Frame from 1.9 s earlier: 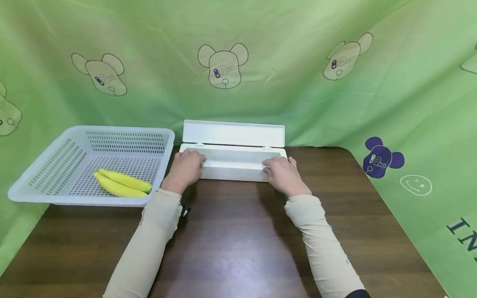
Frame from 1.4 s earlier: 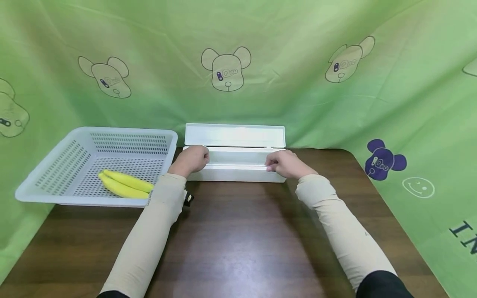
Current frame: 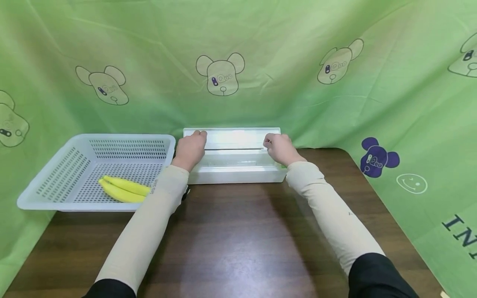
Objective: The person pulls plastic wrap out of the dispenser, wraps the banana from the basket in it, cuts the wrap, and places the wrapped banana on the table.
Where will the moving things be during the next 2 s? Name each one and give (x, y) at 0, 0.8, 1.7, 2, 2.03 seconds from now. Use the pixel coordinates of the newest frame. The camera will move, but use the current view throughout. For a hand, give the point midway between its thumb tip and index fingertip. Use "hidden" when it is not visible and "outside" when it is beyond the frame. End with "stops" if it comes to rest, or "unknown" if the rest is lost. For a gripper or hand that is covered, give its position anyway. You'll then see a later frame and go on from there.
clear plastic wrap sheet: (235, 154) (235, 155) (236, 143) (237, 138) (237, 137)
left hand: (214, 141) (207, 146) (210, 132) (210, 126) (210, 126)
right hand: (277, 145) (283, 146) (288, 130) (289, 124) (289, 124)

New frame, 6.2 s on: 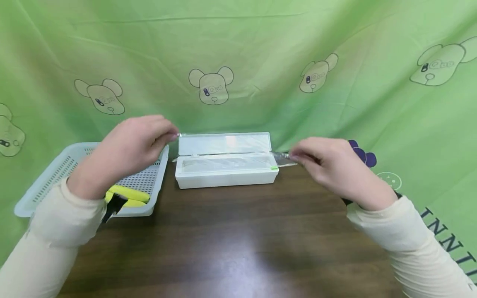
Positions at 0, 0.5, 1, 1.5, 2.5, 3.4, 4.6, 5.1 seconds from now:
clear plastic wrap sheet: (231, 157) (235, 196) (235, 220) (232, 229) (231, 217) (230, 219) stops
left hand: (190, 139) (187, 210) (189, 252) (196, 266) (203, 250) (208, 259) (124, 162) (119, 186)
right hand: (304, 160) (311, 211) (309, 243) (300, 254) (286, 247) (286, 242) (284, 166) (283, 167)

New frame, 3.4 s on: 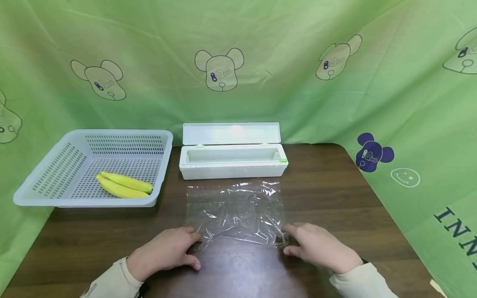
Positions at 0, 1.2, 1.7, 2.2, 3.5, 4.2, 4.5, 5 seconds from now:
bunch of yellow bananas: (124, 186) (124, 186) (123, 187) hidden (146, 153) stops
left hand: (213, 255) (125, 152) (121, 177) unknown
right hand: (295, 241) (294, 160) stops

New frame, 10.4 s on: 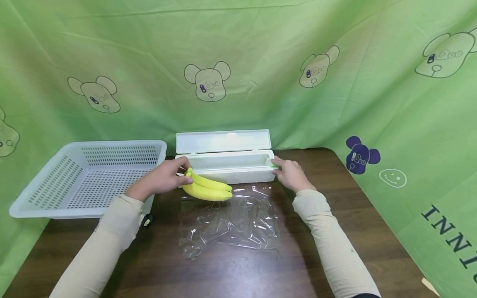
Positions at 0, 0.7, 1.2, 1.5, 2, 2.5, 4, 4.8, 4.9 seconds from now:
bunch of yellow bananas: (206, 189) (223, 200) (232, 203) stops
clear plastic wrap sheet: (229, 220) (229, 220) (229, 220) (229, 220) (229, 220) (228, 218) (228, 213) (229, 202) (230, 200)
left hand: (204, 178) (220, 189) (225, 198) (227, 200) (219, 194) (208, 251) (198, 248) (199, 228) (199, 223)
right hand: (284, 165) (284, 165) (285, 165) (284, 164) (288, 173) (276, 240) (293, 240) (296, 225) (295, 220)

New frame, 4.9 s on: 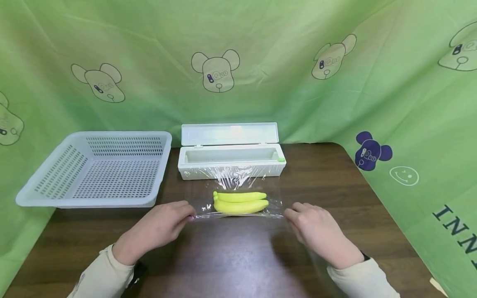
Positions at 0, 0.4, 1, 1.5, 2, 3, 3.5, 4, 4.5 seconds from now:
bunch of yellow bananas: (241, 204) (241, 204) (240, 201) (240, 197) (240, 202) (238, 198) (238, 187) (238, 185) (245, 183)
clear plastic wrap sheet: (236, 196) (237, 195) (236, 193) (236, 193) (237, 195) (236, 190) (236, 182) (237, 180) (250, 180)
left hand: (206, 219) (210, 197) (211, 182) (213, 192) (216, 190) (231, 184) (229, 179) (221, 175) (273, 157)
right hand: (303, 218) (298, 200) (287, 185) (284, 195) (286, 194) (267, 195) (267, 182) (283, 176) (288, 156)

